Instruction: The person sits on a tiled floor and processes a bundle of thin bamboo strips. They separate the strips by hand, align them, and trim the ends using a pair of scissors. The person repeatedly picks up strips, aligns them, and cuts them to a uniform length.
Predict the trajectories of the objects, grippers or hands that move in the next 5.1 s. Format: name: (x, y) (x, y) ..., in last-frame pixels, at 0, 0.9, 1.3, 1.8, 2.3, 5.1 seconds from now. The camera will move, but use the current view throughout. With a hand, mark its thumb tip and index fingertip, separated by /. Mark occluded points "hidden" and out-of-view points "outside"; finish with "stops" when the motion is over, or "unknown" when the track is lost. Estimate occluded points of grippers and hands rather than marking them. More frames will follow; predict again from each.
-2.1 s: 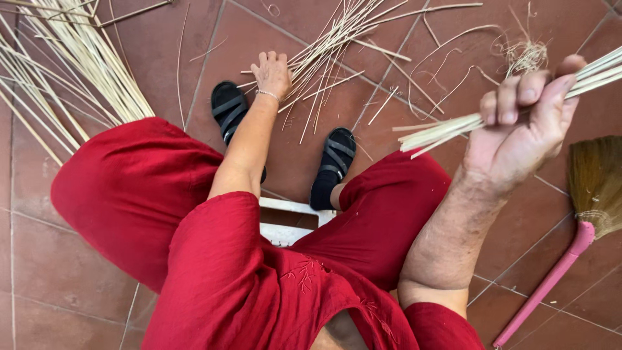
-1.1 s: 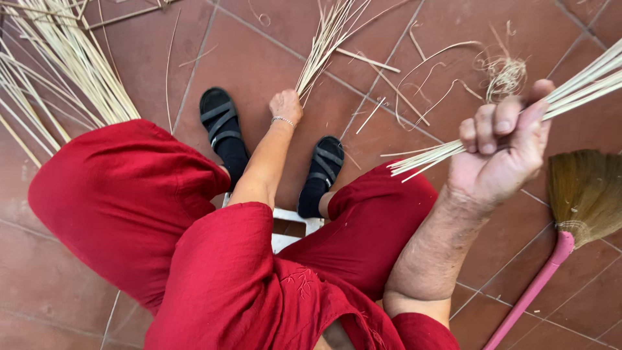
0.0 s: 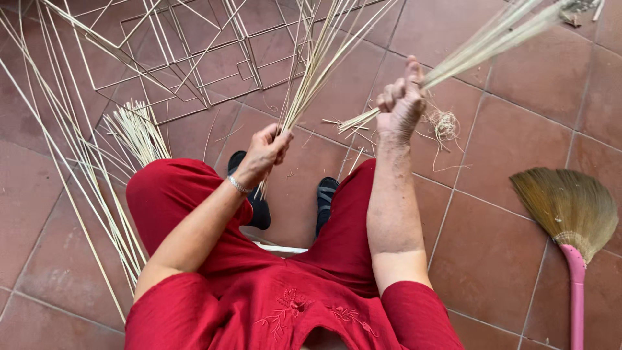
bundle of long pale bamboo strips: (462, 58) (438, 59) (428, 54) (434, 50) (518, 96) (388, 92)
small bunch of uneven bamboo strips: (311, 78) (310, 93) (320, 98) (317, 102) (297, 100) (137, 300)
left hand: (289, 132)/(290, 138) (292, 146)/(294, 150) (299, 151)/(298, 154) (297, 153)/(295, 159) (279, 149)/(278, 153) (143, 294)/(154, 292)
right hand: (417, 68)/(408, 61) (395, 66)/(391, 61) (380, 67)/(389, 69) (387, 69)/(380, 70) (471, 84)/(469, 78) (399, 51)/(398, 60)

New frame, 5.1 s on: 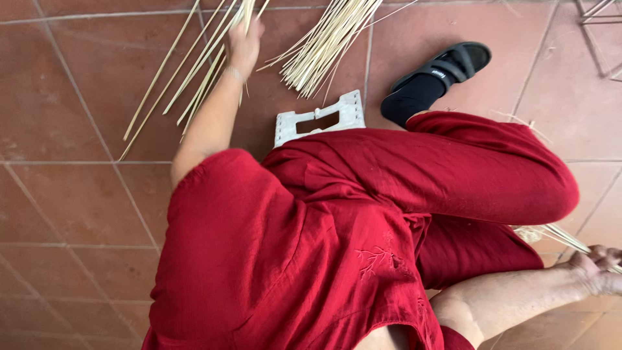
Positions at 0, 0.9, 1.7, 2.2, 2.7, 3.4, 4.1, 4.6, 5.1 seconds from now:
bundle of long pale bamboo strips: (581, 247) outside outside outside outside outside outside outside outside
small bunch of uneven bamboo strips: (247, 12) (271, 50) outside outside (563, 144) (549, 76) outside (611, 226) outside
left hand: (255, 15)/(259, 25) (279, 86)/(281, 87) (561, 77)/(560, 85) (503, 116)/(505, 121) (465, 124)/(473, 124) (455, 96)/(454, 93) (475, 62)/(479, 62) (524, 227)/(520, 221) (606, 250)/(599, 241)

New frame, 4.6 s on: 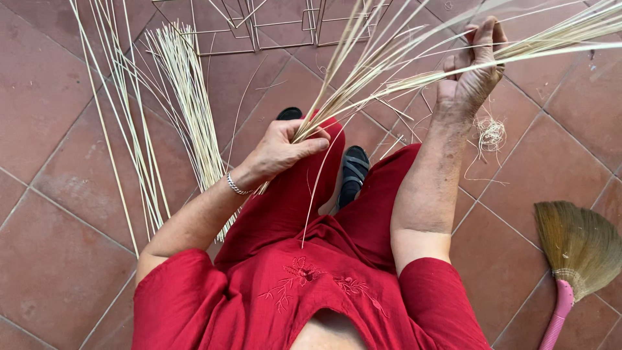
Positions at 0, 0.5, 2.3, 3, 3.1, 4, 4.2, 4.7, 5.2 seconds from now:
bundle of long pale bamboo strips: (520, 51) (524, 40) (432, 31) (454, 3) (450, 6) (466, 6) (469, 8) (495, 6) (421, 12)
small bunch of uneven bamboo strips: (345, 92) (356, 53) hidden outside outside (378, 1) (373, 15) outside (382, 1)
left hand: (325, 142)/(326, 141) (356, 103)/(357, 102) unknown
right hand: (494, 27)/(491, 23) (489, 22)/(486, 17) (394, 46)/(386, 44) (402, 32)/(395, 30) (404, 31)/(396, 29) (404, 19)/(402, 9) (404, 18)/(403, 16) (425, 21)/(414, 11) (382, 29)/(376, 23)

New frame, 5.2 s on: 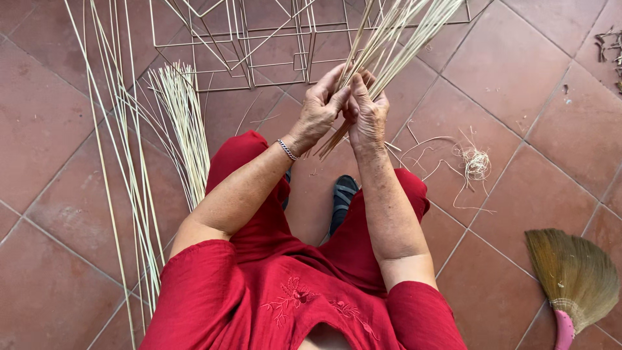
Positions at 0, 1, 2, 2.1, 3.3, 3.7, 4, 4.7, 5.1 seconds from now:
bundle of long pale bamboo strips: (397, 63) (411, 75) (433, 77) (430, 76) (426, 66) (411, 63) (398, 63) (355, 85) (341, 84)
small bunch of uneven bamboo strips: (362, 53) (377, 84) hidden hidden hidden hidden hidden hidden hidden
left hand: (348, 90)/(348, 65) (336, 104)/(340, 102) (296, 74)/(327, 77) (299, 74)/(331, 79) (339, 113)/(326, 75) (327, 109)/(327, 116) (331, 120)/(335, 130) (330, 82)/(324, 53) (323, 76)/(328, 70)
right hand: (362, 78)/(358, 72) (406, 69)/(390, 66) (410, 75)/(399, 64) (404, 77)/(393, 68) (367, 82)/(358, 76) (355, 78)/(349, 71) (379, 80)/(378, 55) (339, 102)/(343, 100) (330, 115)/(330, 109)

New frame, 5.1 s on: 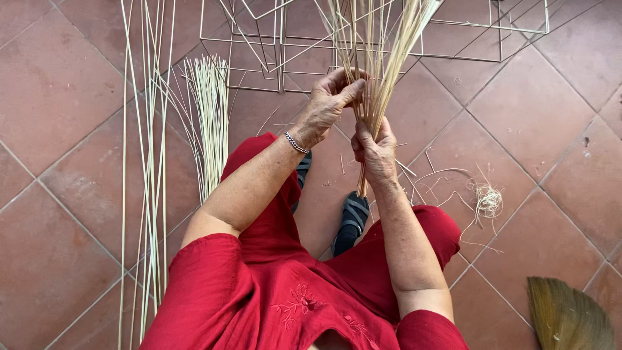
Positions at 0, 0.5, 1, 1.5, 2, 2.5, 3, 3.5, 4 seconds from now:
bundle of long pale bamboo strips: (376, 92) (379, 84) (383, 79) (415, 62) (416, 85) (391, 70) (390, 93) (387, 87) (403, 71)
large black scissors: hidden hidden hidden hidden hidden hidden (398, 295) (395, 293) (431, 223)
left hand: (360, 83)/(365, 77) (381, 111)/(387, 107) (384, 102)/(388, 123) (376, 87)/(377, 84) (384, 99)/(380, 93) (389, 89)/(383, 92) (404, 102)/(383, 104) (404, 95)/(382, 100) (394, 95)/(389, 97)
right hand: (361, 122)/(361, 116) (372, 119)/(359, 128) (362, 133)/(354, 134) (384, 117)/(395, 101) (480, 110)/(468, 109) (482, 142)/(472, 134) (386, 288)/(399, 296) (383, 285)/(401, 295) (432, 249)/(418, 212)

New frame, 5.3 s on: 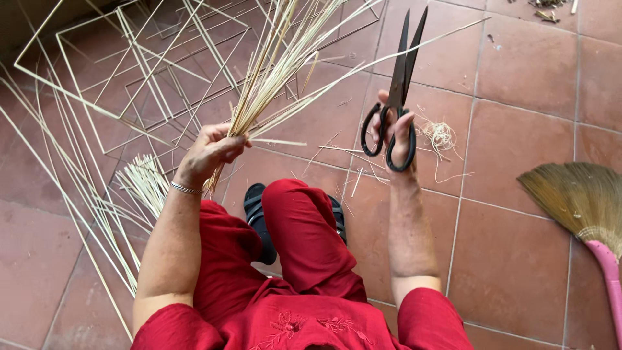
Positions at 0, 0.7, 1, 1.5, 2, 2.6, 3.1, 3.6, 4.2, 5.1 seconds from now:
bundle of long pale bamboo strips: (260, 89) (270, 100) (261, 104) (261, 115) (258, 117) (262, 110) (276, 114) (282, 110) (289, 118) (276, 123)
large black scissors: (397, 99) (409, 97) (420, 94) (438, 83) (446, 96) (480, 106) (450, 114) (433, 115) (459, 90) (445, 92)
left hand: (243, 138)/(249, 144) (241, 145)/(250, 152) (237, 149)/(247, 159) (226, 162)/(237, 171) (224, 162)/(234, 170) (224, 158)/(235, 167) (230, 156)/(239, 161) (231, 157)/(239, 161) (231, 161)/(238, 163) (228, 152)/(230, 145)
right hand: (412, 118)/(380, 96) (417, 109)/(390, 99) (434, 110)/(402, 88) (453, 106)/(423, 73) (448, 114)/(429, 99) (492, 137)/(469, 97) (459, 150)/(440, 102) (432, 133)/(417, 118) (475, 114)/(440, 79) (443, 114)/(441, 82)

